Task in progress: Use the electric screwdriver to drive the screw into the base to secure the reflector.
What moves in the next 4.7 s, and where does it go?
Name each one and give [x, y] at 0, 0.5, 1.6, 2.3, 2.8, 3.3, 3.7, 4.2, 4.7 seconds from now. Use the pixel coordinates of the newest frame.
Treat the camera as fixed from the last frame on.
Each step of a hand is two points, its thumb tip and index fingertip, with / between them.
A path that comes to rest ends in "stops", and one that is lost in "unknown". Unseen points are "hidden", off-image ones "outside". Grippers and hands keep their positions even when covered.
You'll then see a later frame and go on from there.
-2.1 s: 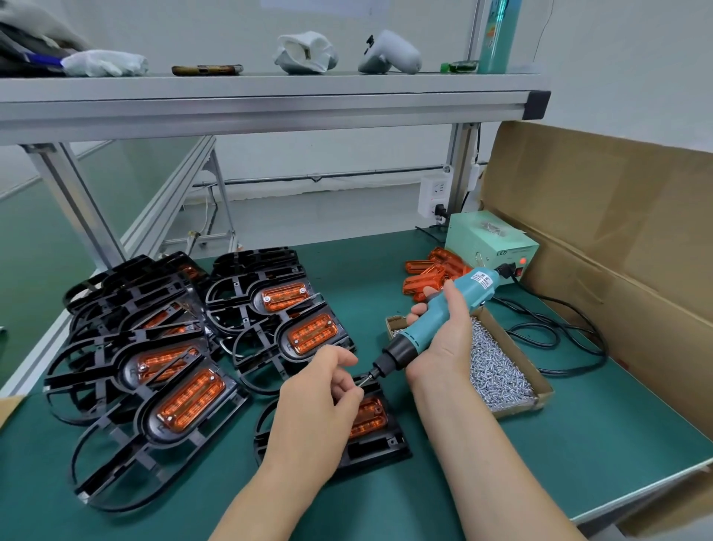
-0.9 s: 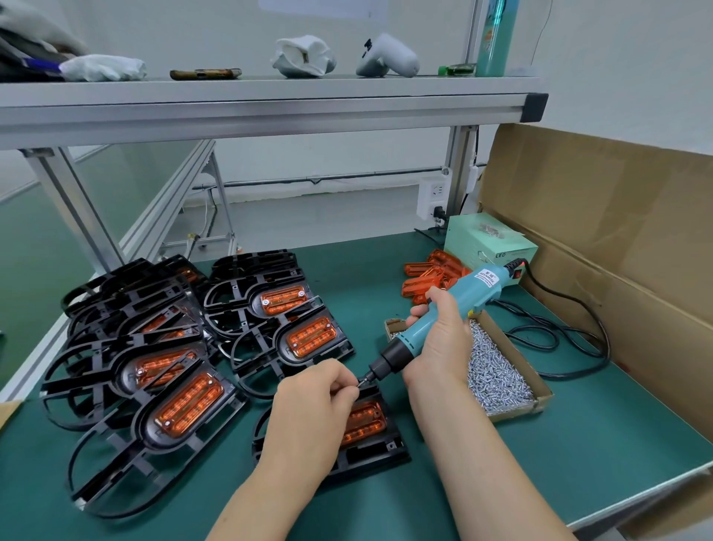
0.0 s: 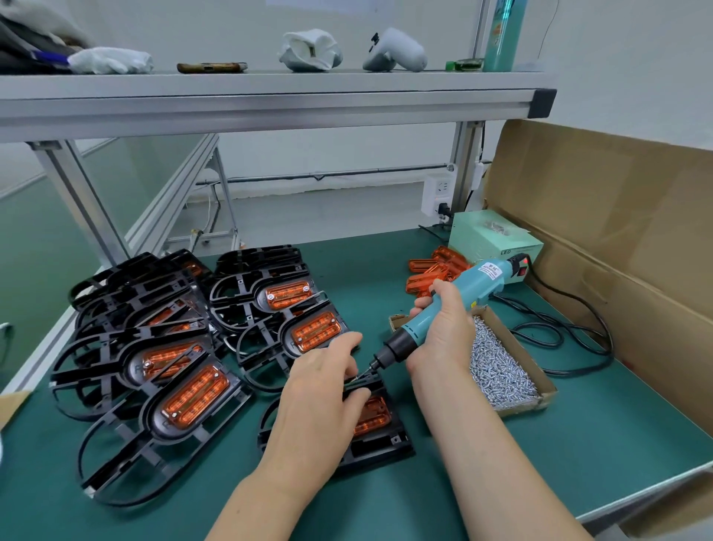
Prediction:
teal electric screwdriver: [448, 309] [454, 281] [387, 295] [378, 299] [384, 301] [395, 302] [478, 265] [486, 331] [482, 328]
small silver screw: [356, 378] [386, 391] hidden hidden hidden hidden hidden hidden hidden
left hand: [366, 387]/[367, 336] [389, 428]/[371, 375] [390, 431]/[375, 388] [390, 431]/[375, 389] [389, 426]/[375, 389] [390, 430]/[376, 389] [391, 431]/[375, 389] [396, 391]/[380, 372] [421, 355]/[421, 357]
right hand: [427, 282]/[431, 289] [425, 265]/[434, 272] [352, 287]/[361, 287] [345, 296]/[354, 297] [349, 303]/[364, 309] [356, 300]/[366, 310] [442, 243]/[455, 254] [485, 294]/[479, 305] [474, 294]/[470, 308]

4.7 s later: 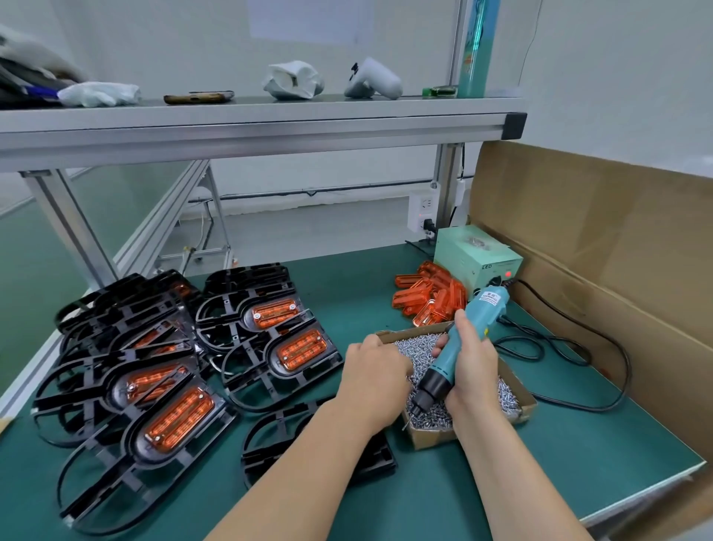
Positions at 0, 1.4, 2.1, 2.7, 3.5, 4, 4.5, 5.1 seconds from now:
teal electric screwdriver: [463, 342] [464, 340] [443, 329] [435, 338] [433, 333] [430, 337] [433, 334] [426, 308]
small silver screw: hidden hidden [364, 395] [349, 395] [348, 390] [341, 389] [343, 390] [344, 413]
left hand: [405, 370]/[406, 372] [382, 394]/[393, 389] [366, 410]/[364, 402] [345, 400]/[351, 392] [348, 399]/[349, 393] [341, 397]/[337, 340] [335, 390]/[320, 345] [317, 429]/[300, 385]
right hand: [454, 309]/[452, 322] [448, 307]/[452, 313] [428, 297]/[435, 303] [420, 309]/[428, 318] [418, 305]/[424, 311] [416, 309]/[426, 316] [418, 308]/[427, 312] [399, 286]/[412, 288]

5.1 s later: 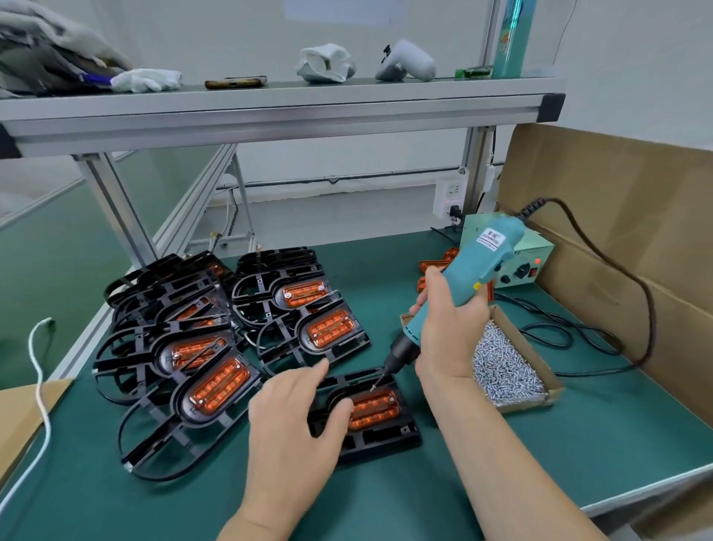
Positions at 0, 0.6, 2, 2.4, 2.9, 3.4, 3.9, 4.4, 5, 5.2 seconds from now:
teal electric screwdriver: [456, 290] [375, 293] [319, 301] [312, 310] [325, 302] [443, 278] [461, 305] [482, 316] [470, 320] [469, 319]
left hand: [348, 400]/[331, 359] [367, 451]/[327, 375] stops
right hand: [428, 268]/[442, 270] [344, 285]/[359, 286] [289, 306]/[301, 302] [282, 318]/[290, 310] [290, 305]/[306, 304] [420, 253]/[430, 261] [449, 274]/[455, 287] [496, 288]/[486, 308] [474, 299]/[468, 312] [467, 301]/[471, 309]

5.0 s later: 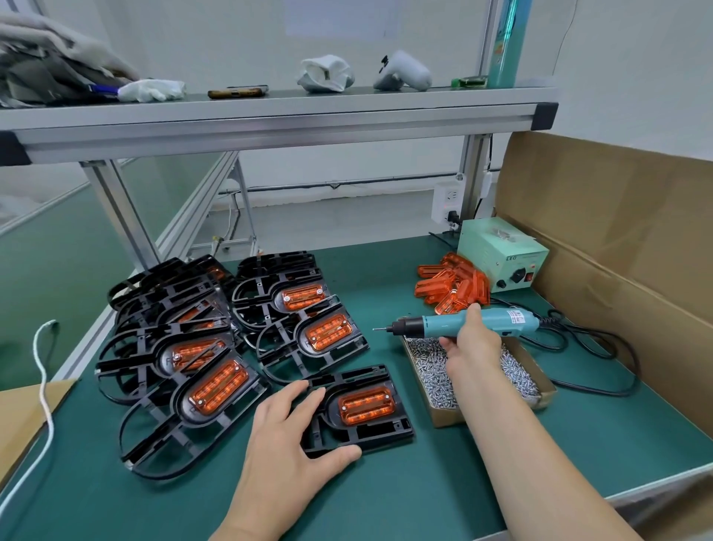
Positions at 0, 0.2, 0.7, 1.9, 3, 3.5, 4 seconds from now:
black plastic base with orange reflector: [338, 416] [337, 416] [337, 415] [304, 389] [306, 354] [310, 358] [311, 351]
left hand: [360, 454]/[327, 383] [360, 452]/[325, 381] [359, 451]/[324, 379] [328, 414]/[288, 372] [316, 405]/[298, 351] [312, 427]/[300, 387] [319, 408]/[310, 409]
right hand: [470, 303]/[464, 316] [462, 305]/[467, 313] [466, 323]/[470, 323] [338, 399]/[325, 367] [338, 381]/[322, 358] [349, 382]/[345, 370] [342, 386]/[347, 380]

